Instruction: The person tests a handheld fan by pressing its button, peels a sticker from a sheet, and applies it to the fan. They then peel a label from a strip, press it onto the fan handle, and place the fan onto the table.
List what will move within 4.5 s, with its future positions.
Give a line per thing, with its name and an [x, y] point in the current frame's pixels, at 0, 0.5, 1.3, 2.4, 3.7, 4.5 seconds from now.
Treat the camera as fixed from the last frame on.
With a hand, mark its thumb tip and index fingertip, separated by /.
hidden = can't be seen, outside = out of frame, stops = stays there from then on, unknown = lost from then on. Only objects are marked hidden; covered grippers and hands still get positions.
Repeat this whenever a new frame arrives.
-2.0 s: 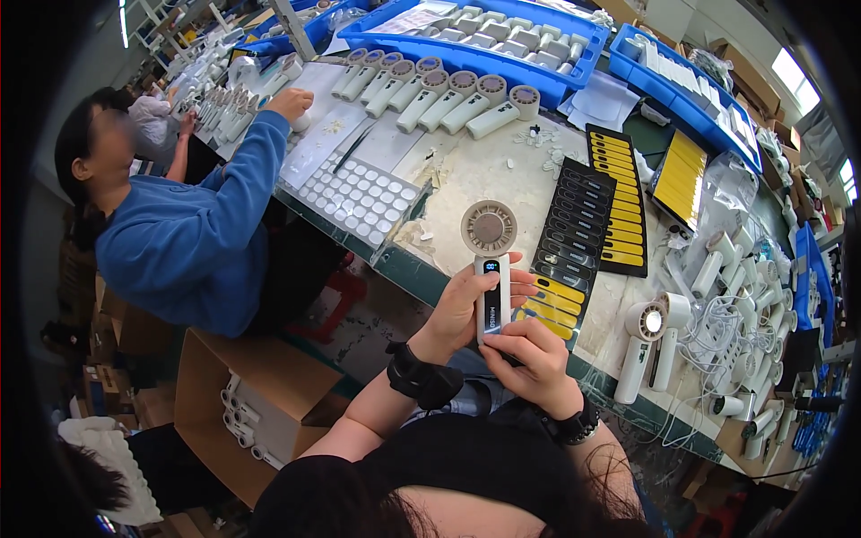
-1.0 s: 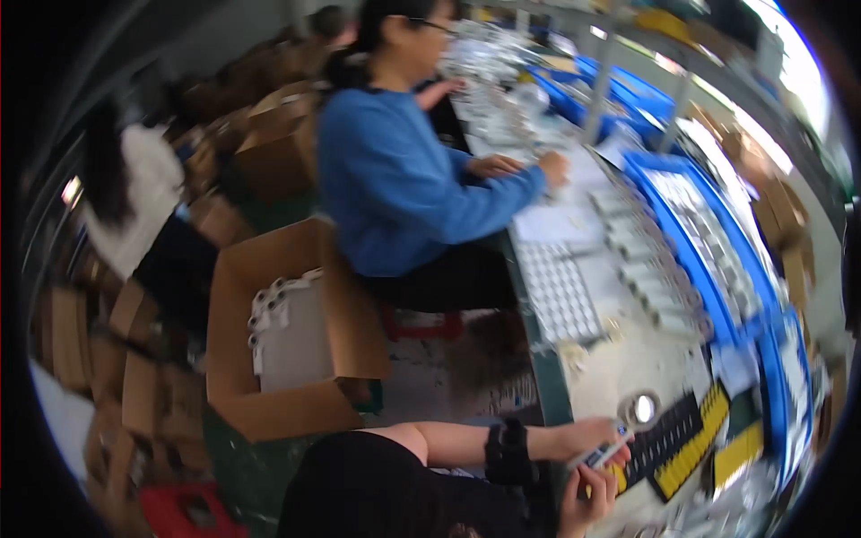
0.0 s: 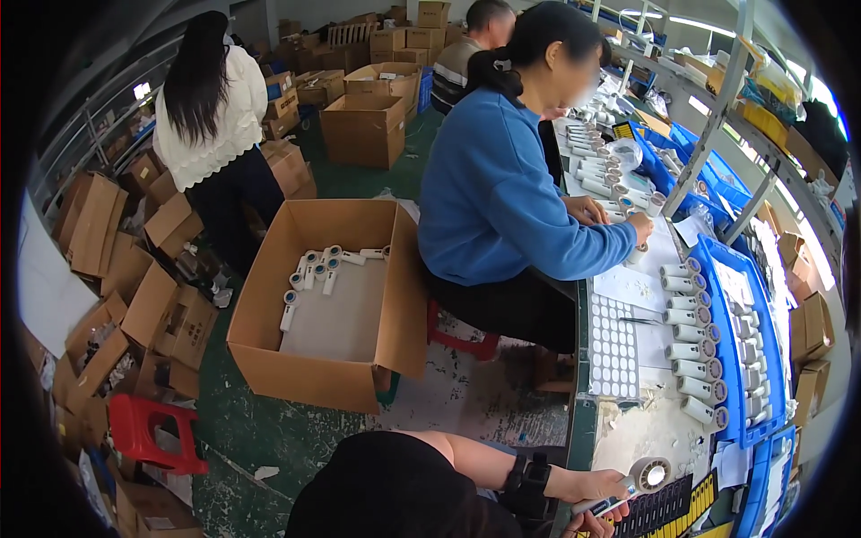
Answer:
left hand: [628, 494]/[627, 499] [624, 494]/[624, 497] [611, 502]/[622, 503] [615, 498]/[629, 493] [626, 489]/[623, 497] [629, 494]/[630, 496]

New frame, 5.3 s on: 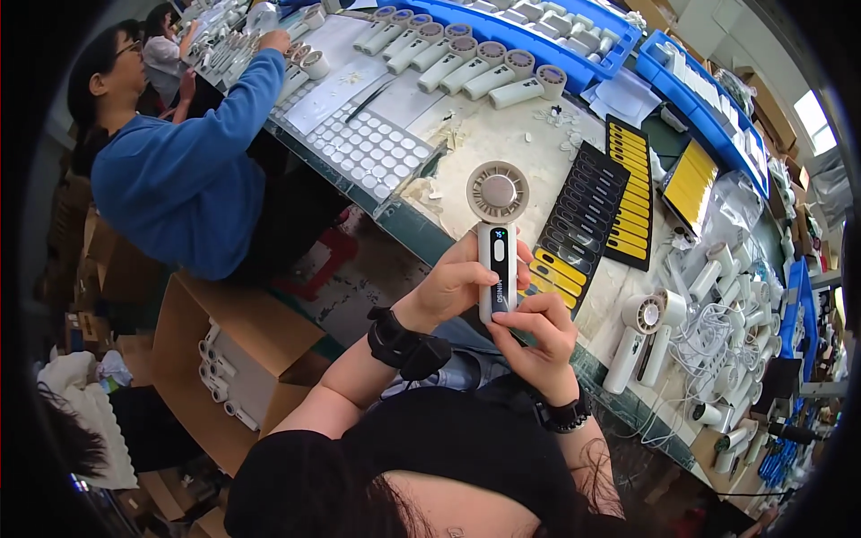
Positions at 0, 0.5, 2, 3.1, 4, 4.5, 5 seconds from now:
white handheld fan: [498, 239] [494, 237] [475, 202] [454, 148] stops
white handheld fan: [530, 89] [530, 89] [530, 89] [530, 89] [530, 89] [538, 90] [513, 203]
left hand: [493, 274]/[518, 232] [493, 285]/[512, 227] [502, 216]/[494, 211] [241, 441]/[234, 461] unknown
right hand: [493, 325]/[501, 315] [489, 320]/[497, 311] [506, 296]/[538, 239] [487, 298]/[503, 254] [523, 116]/[523, 92] [525, 107]/[517, 94] [531, 251]/[501, 230]

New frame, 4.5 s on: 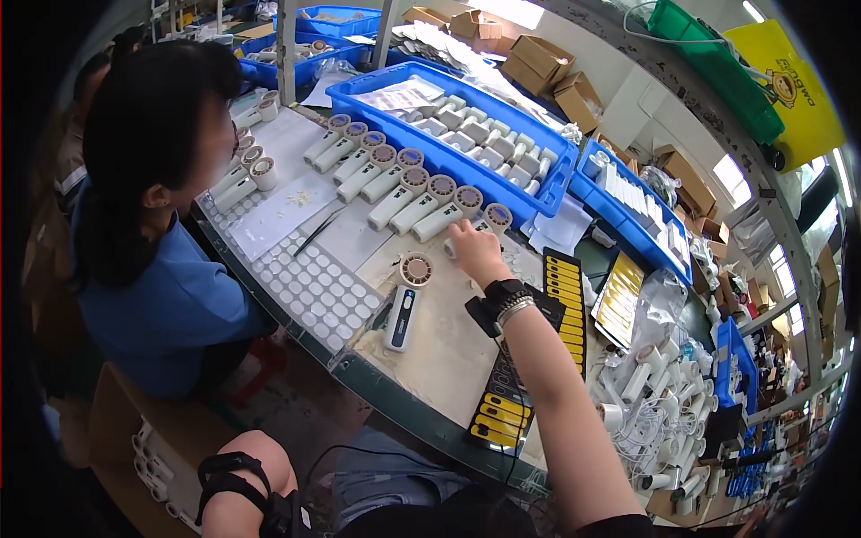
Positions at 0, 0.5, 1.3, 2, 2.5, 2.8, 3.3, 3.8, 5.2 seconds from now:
white handheld fan: [482, 229] [464, 358] [460, 369] stops
small white button cap: hidden hidden hidden hidden [481, 343] [472, 355] [462, 367] [457, 371] [458, 374]
right hand: [467, 247]/[460, 233] [480, 397]/[453, 383] [534, 291]/[526, 282] [517, 277]/[517, 278] [490, 318]/[485, 322] [480, 346]/[475, 347] [467, 369]/[469, 369] [463, 374]/[464, 372] [465, 378]/[463, 371]

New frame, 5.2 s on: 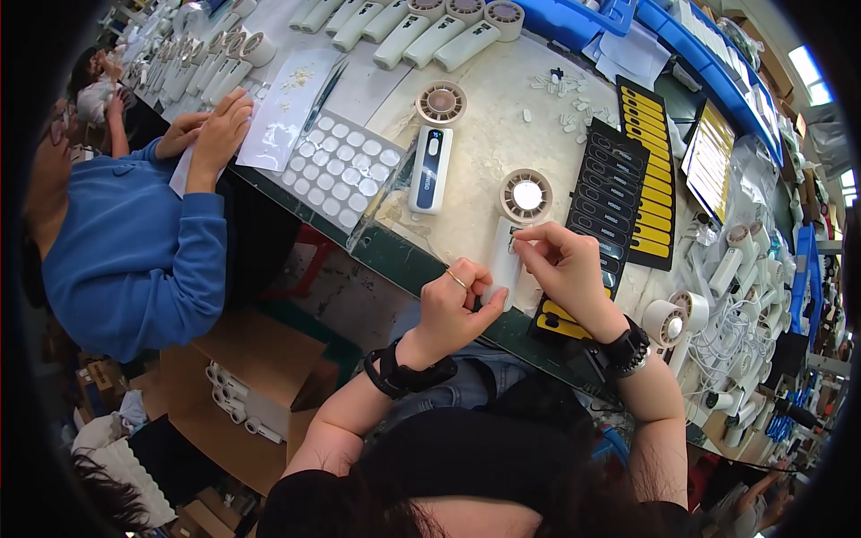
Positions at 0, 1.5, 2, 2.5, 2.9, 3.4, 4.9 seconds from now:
white handheld fan: [515, 235] [515, 235] [514, 237] [514, 237] [520, 241] [542, 271] [534, 270]
right hand: [523, 246]/[520, 237] [523, 250]/[520, 240] [521, 246]/[525, 240] [520, 244]/[531, 234] [530, 245]/[536, 237] [538, 280]/[560, 263] [523, 291]/[551, 265]

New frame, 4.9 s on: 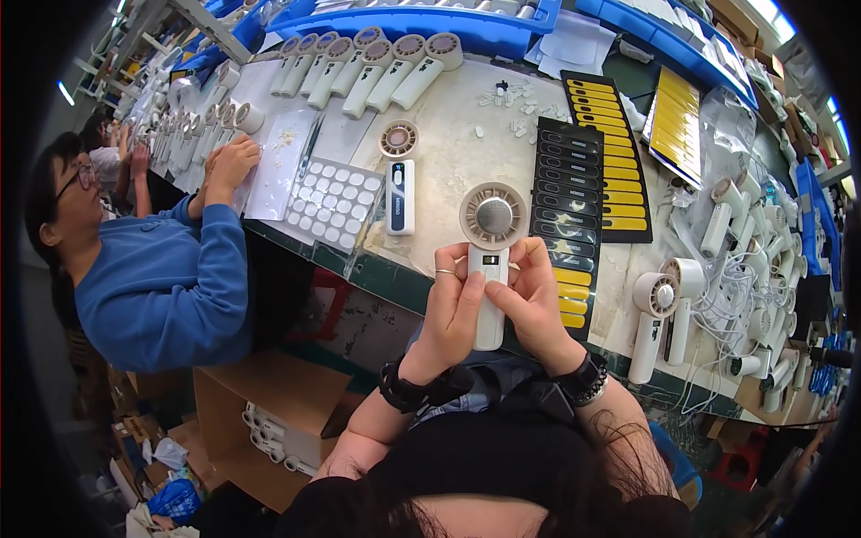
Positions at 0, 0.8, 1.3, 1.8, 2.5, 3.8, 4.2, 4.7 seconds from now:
white handheld fan: [490, 262] [485, 260] [485, 262] [475, 251] [483, 230] stops
black and yellow label sheet: [566, 218] [566, 218] [566, 218] [566, 218] [551, 222] [549, 236] [549, 237] [548, 247]
right hand: [489, 284]/[512, 257] [485, 270]/[504, 251] [489, 263]/[502, 248] [504, 264]/[509, 243] [605, 236]/[611, 214] [548, 290]/[550, 274] [557, 289]/[559, 273] [559, 288]/[562, 281]

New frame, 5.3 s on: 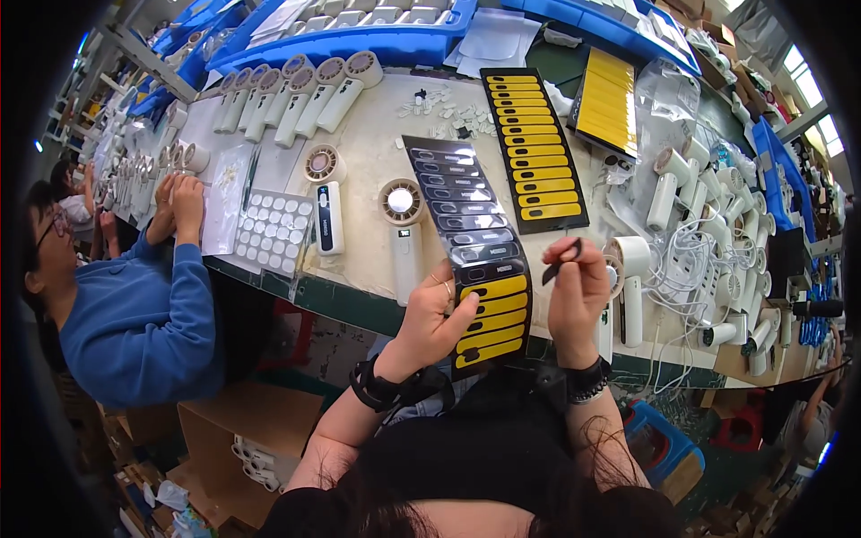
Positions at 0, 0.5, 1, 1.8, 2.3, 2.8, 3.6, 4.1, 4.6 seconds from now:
white handheld fan: [405, 238] [405, 238] [405, 238] [405, 238] [405, 242] [392, 269] [415, 253] [428, 261] [429, 262]
black and yellow label sheet: [479, 249] [513, 230] stops
black oblong label: [561, 261] [552, 262] [505, 271] [422, 311] [494, 288] [504, 267] [500, 291] [445, 298] [445, 296]
left hand: [476, 294]/[488, 282] [474, 277]/[468, 290] [397, 314]/[406, 340] [401, 305]/[396, 283] [423, 268]/[393, 234] [401, 354]/[424, 244] [386, 240]/[440, 240] [397, 255]/[440, 238] [399, 256]/[443, 242]
right hand: [558, 265]/[561, 257] [552, 268]/[554, 262] [507, 277]/[507, 272] [452, 334]/[448, 318] [496, 293]/[501, 283] [507, 282]/[510, 272] [498, 307]/[498, 280] [452, 326]/[443, 300] [452, 322]/[442, 297]

